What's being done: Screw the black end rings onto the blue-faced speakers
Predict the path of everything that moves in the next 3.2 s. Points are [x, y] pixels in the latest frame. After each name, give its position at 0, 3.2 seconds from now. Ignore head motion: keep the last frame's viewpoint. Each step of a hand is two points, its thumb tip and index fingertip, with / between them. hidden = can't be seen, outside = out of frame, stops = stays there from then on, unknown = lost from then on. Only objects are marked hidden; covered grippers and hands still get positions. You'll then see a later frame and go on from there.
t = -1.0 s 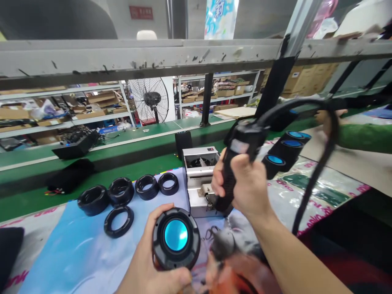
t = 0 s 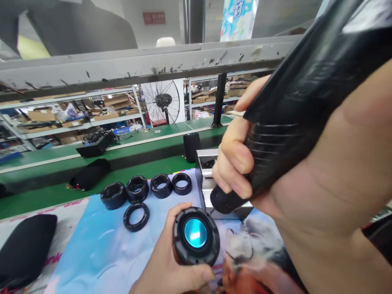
black electric screwdriver: [294, 114] [281, 145]
left hand: [219, 278]/[187, 206] [212, 272]/[187, 205]

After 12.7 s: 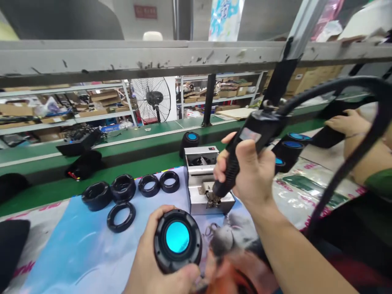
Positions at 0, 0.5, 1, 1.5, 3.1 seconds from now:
black electric screwdriver: [244, 155] [232, 163] [210, 148] [163, 117] [277, 119]
left hand: [199, 259]/[170, 211] [208, 263]/[176, 210] [204, 277]/[178, 211] [206, 282]/[177, 211] [209, 286]/[177, 211]
right hand: [243, 137]/[228, 148] [253, 134]/[227, 155] unknown

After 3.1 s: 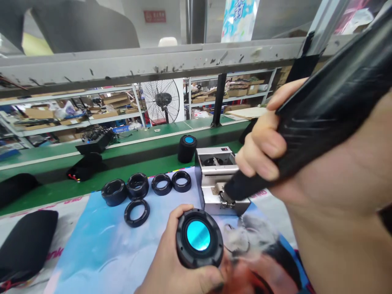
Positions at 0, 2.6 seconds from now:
black electric screwdriver: [312, 118] [297, 130]
left hand: [232, 278]/[194, 208] [233, 268]/[195, 209]

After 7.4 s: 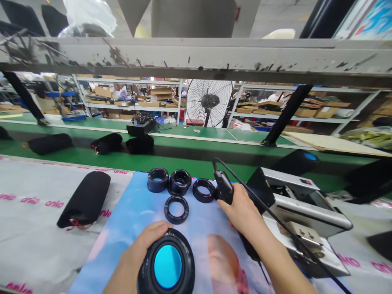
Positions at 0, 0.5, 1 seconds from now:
black electric screwdriver: [236, 211] [243, 217] hidden
black speaker with blue face: [167, 265] [170, 271] [203, 275]
black end ring: [225, 193] [216, 190] [204, 271]
left hand: [165, 254]/[167, 226] outside/[171, 222] outside/[213, 232]
right hand: [217, 196]/[223, 189] [216, 204]/[225, 191] unknown

